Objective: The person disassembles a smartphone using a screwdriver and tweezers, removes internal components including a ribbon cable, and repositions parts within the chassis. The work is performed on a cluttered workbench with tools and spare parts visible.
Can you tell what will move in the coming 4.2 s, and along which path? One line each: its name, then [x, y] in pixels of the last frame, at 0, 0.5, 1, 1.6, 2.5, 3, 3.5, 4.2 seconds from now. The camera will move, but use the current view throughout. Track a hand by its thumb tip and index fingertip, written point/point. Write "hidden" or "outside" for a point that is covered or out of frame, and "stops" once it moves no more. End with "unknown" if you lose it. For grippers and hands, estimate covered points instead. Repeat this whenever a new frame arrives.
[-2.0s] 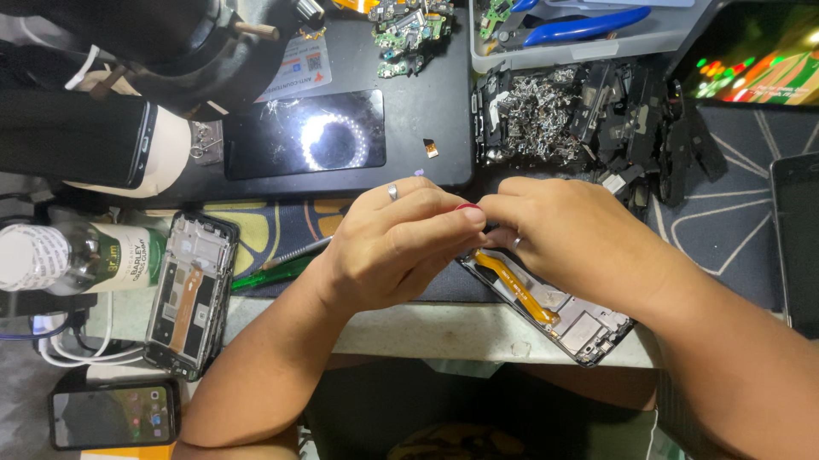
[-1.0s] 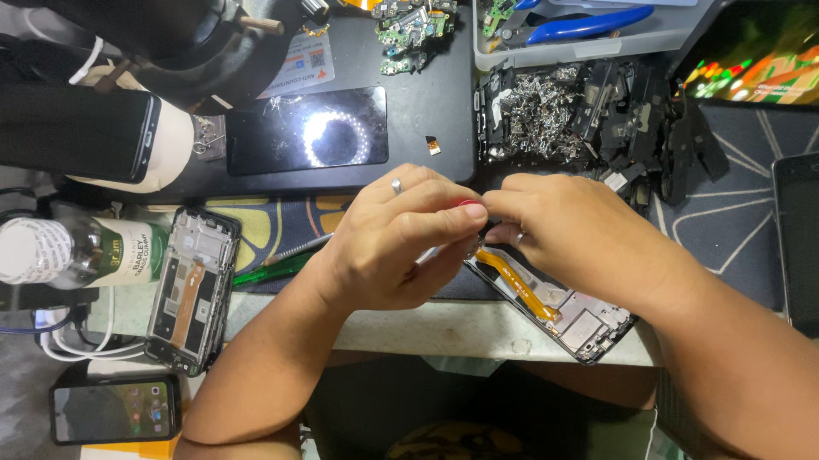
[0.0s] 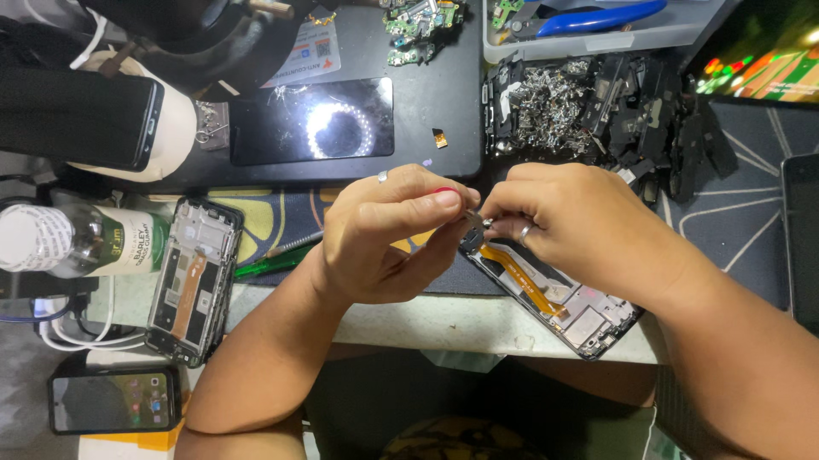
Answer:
red-capped screwdriver: [458, 204] [464, 206] [463, 209] [474, 218] [471, 220] [472, 233] [488, 233] [455, 216]
left hand: [461, 214]/[446, 193] [463, 219]/[461, 198] [465, 221]/[456, 200] [480, 239]/[488, 219] [472, 238]/[480, 221] [467, 250]/[479, 234] [472, 255]/[493, 234] [453, 238]/[463, 215]
right hand: [496, 230]/[491, 219] [489, 245]/[494, 228] [487, 240]/[488, 226] [502, 221]/[487, 208] [508, 223]/[489, 204] [518, 225]/[495, 198] [507, 229]/[495, 200] [522, 229]/[516, 205]

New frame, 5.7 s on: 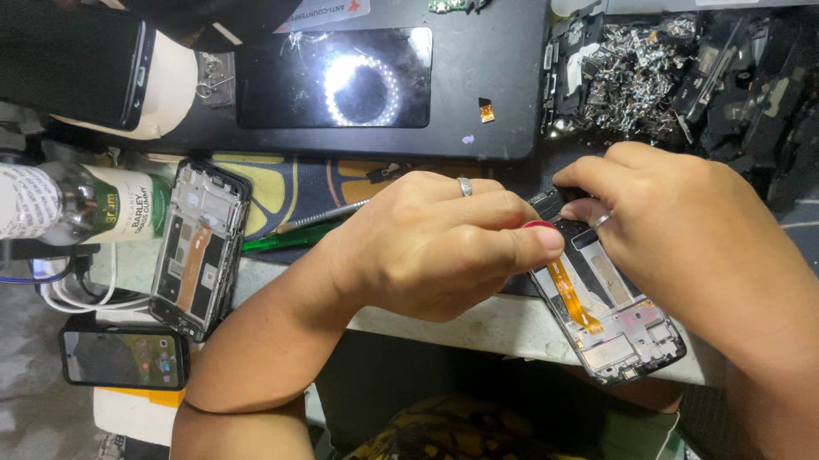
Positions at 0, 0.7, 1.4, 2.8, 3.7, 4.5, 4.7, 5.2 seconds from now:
red-capped screwdriver: [539, 226] [541, 226] [517, 212] [499, 199] [449, 261] [433, 254] stops
open smartphone chassis: [599, 286] [603, 288] [601, 288] [588, 286] [588, 292] [576, 293] stops
left hand: [521, 247]/[556, 233] [525, 256]/[564, 236] [535, 247]/[526, 225] [520, 215]/[499, 189] [499, 222]/[490, 190] [415, 175]/[400, 168] [392, 256]/[384, 251] [365, 254]/[380, 215]
right hand: [574, 212]/[572, 185] [575, 211]/[575, 189] [574, 210]/[570, 184] [571, 207]/[569, 182] [552, 220]/[519, 199] [549, 223]/[506, 198] [517, 231]/[498, 197] [520, 230]/[493, 201]

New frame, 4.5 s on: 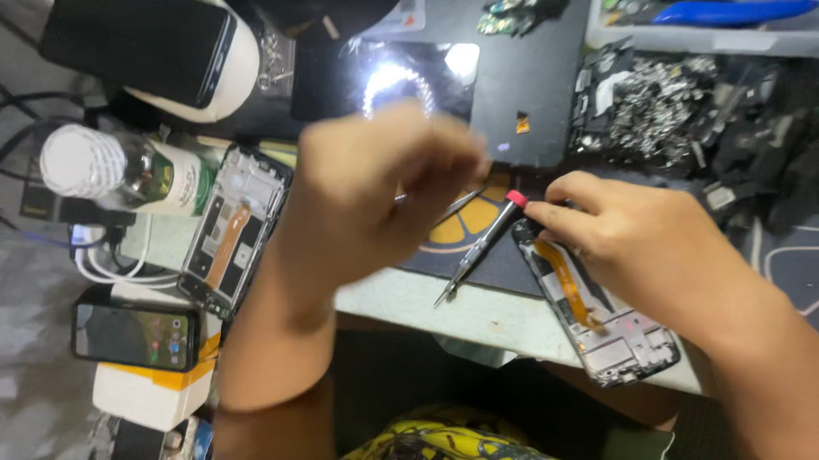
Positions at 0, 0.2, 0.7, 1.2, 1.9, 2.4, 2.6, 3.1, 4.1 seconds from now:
thin metal pry tool: [463, 202] [463, 202] [445, 217] [421, 248] [498, 321] [509, 315] [510, 313] [507, 312] [445, 300]
black plastic speaker cover: [573, 218] [573, 218] [573, 218] [573, 218] [523, 226] [528, 229] [529, 228] [529, 229] [536, 220]
left hand: [473, 174]/[463, 165] [429, 251]/[422, 246] [399, 248]/[416, 213] [415, 258]/[413, 240] [502, 328]/[502, 309] [515, 325]/[503, 322] [516, 334]/[501, 331] [517, 324]/[497, 330] [464, 288]/[460, 286]
right hand: [573, 233]/[535, 207] [543, 238]/[528, 205] [546, 238]/[523, 209] [574, 232]/[521, 204] [546, 235]/[531, 204] [536, 244]/[523, 209] [535, 243]/[522, 210] [538, 241]/[525, 207] [545, 231]/[532, 205]

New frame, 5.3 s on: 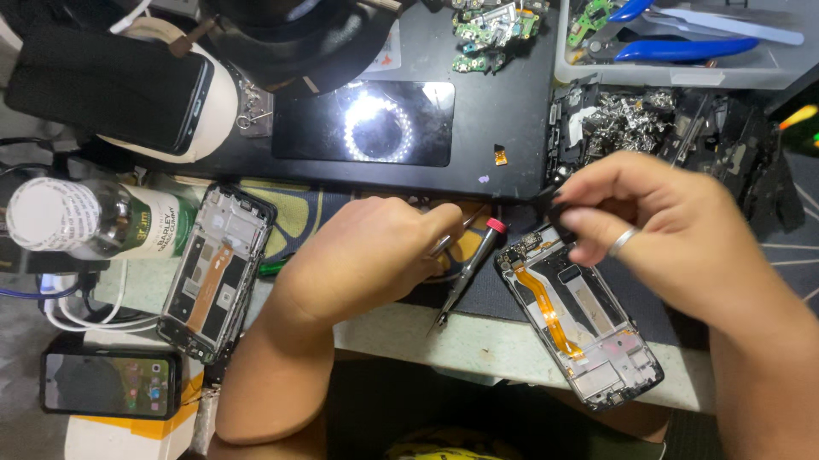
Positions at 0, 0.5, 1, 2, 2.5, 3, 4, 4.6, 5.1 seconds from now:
thin metal pry tool: [444, 243] [444, 275] stops
black plastic speaker cover: [558, 215] [736, 108] [727, 118] [715, 138] stops
orange ribbon cable with small circuit board: [546, 312] [546, 312] [546, 312] [528, 252] [536, 296] [550, 292] [548, 299] [554, 301] [516, 304]
left hand: [443, 268]/[448, 232] [472, 251]/[458, 227] [499, 300]/[497, 290] [517, 234]/[513, 223] [506, 246]/[511, 225] [528, 267]/[561, 169] [516, 258]/[528, 138] [518, 254]/[537, 151] [524, 278]/[542, 257]
right hand: [571, 218]/[565, 200] [725, 144]/[747, 126] [727, 144]/[738, 150] [539, 254]/[524, 207] [547, 247]/[531, 224] [549, 259]/[547, 238] [550, 239]/[534, 211] [548, 243]/[531, 222] [553, 231]/[531, 211]

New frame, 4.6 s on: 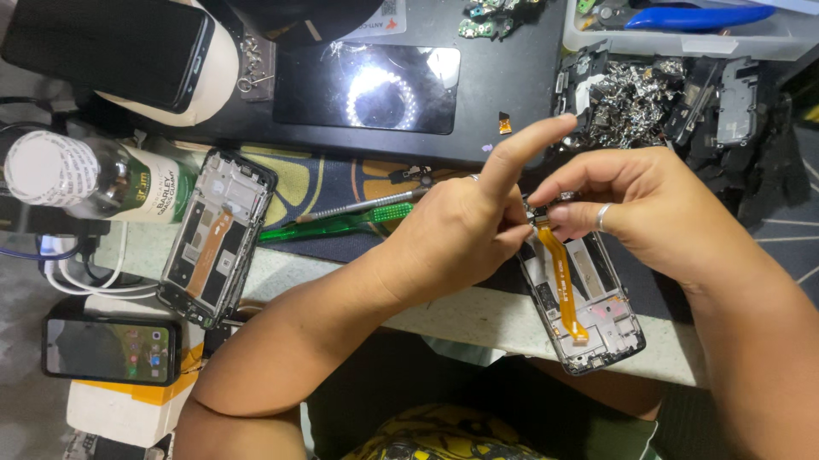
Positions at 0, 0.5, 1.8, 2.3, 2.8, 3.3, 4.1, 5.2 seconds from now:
orange ribbon cable with small circuit board: [562, 276] [522, 280] [507, 202] [524, 267] [513, 272] [515, 273] [522, 185] [532, 191]
left hand: [526, 229]/[552, 118] [533, 252]/[553, 228] [520, 214]/[522, 199] [502, 216]/[530, 203] [522, 216]/[527, 206] [518, 218]/[523, 212] [482, 153]/[476, 114] [528, 213]/[524, 131]
right hand: [557, 218]/[539, 198] [562, 207]/[540, 187] [528, 241]/[509, 172] [533, 230]/[519, 159] [533, 224]/[518, 164] [533, 217]/[526, 158] [558, 186]/[539, 166] [538, 226]/[544, 220]

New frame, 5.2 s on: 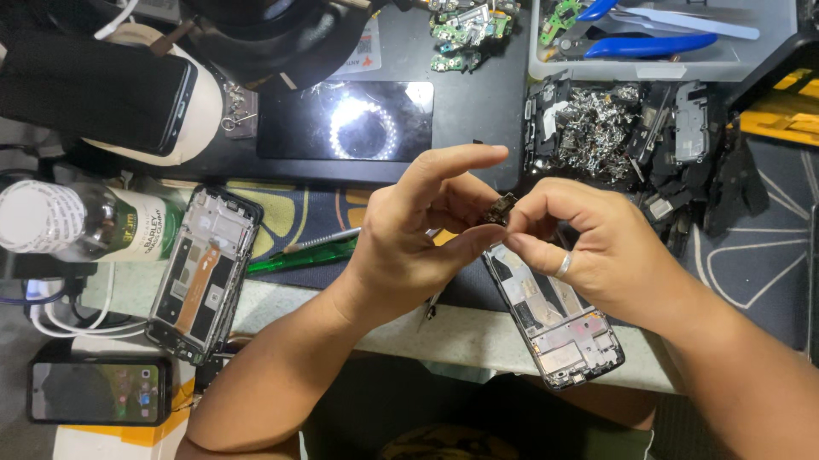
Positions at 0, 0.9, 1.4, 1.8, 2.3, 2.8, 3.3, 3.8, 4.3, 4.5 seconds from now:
orange ribbon cable with small circuit board: [505, 215] [509, 216] [506, 217] [511, 218] [512, 217] [521, 210] [520, 206] [523, 140] [553, 18] outside
left hand: [502, 236]/[491, 161] [501, 233]/[502, 186] [475, 204]/[484, 156] [475, 207]/[486, 145] [481, 212]/[484, 149] [478, 238]/[485, 230] [486, 228]/[488, 207] [452, 182]/[445, 146] [516, 73]/[495, 60] [534, 13]/outside
right hand: [514, 246]/[520, 241] [515, 251]/[521, 242] [534, 222]/[519, 209] [539, 221]/[522, 210] [542, 219]/[527, 208] [559, 219]/[548, 197] [552, 207]/[545, 190] [657, 116]/[663, 106] [774, 126]/[711, 204] [716, 125]/[692, 207]

